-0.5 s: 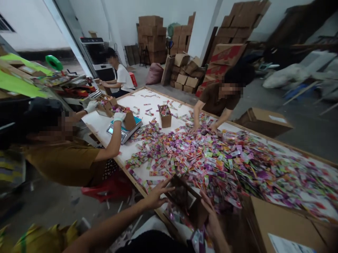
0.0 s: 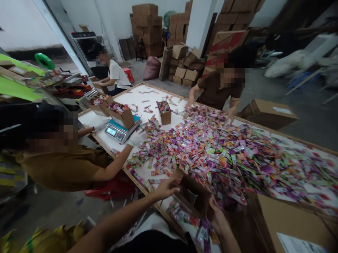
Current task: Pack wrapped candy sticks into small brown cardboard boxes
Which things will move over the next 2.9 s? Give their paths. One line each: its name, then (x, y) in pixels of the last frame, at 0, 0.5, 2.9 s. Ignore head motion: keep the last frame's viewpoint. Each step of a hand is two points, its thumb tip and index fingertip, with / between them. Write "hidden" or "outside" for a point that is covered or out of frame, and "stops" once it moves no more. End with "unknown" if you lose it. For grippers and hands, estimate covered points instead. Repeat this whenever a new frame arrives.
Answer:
left hand: (181, 190)/(181, 181) (181, 183)/(178, 172) unknown
right hand: (207, 195)/(205, 193) (205, 198)/(206, 199) (164, 141)/(165, 140)

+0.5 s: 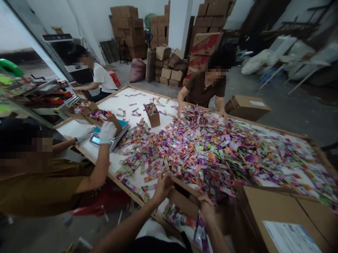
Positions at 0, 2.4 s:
right hand: (198, 199)/(199, 200) (155, 146)/(155, 144)

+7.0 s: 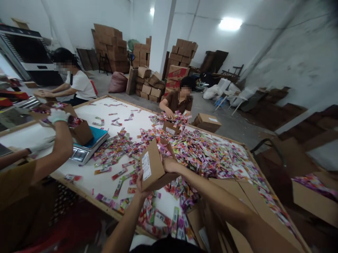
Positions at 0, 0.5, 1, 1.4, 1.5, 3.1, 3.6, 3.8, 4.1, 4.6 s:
small brown cardboard box: (157, 166) (138, 171) (130, 174) (127, 176) (126, 176) stops
small brown cardboard box: (248, 211) (248, 211) (248, 211) (248, 211) (248, 211) (186, 191) (179, 200) (176, 204) (173, 207) (169, 210)
bunch of wrapped candy sticks: (165, 152) (143, 165) (129, 171) stops
left hand: (144, 170)/(152, 168) (126, 174)/(133, 177) (122, 177)/(121, 172) (122, 174)/(119, 172) (122, 172)/(118, 171) (179, 201)/(183, 187) unknown
right hand: (161, 170)/(160, 166) (146, 171)/(147, 175) (135, 174)/(137, 169) (160, 181)/(159, 181) (185, 188)/(182, 186) (194, 154)/(189, 155) unknown

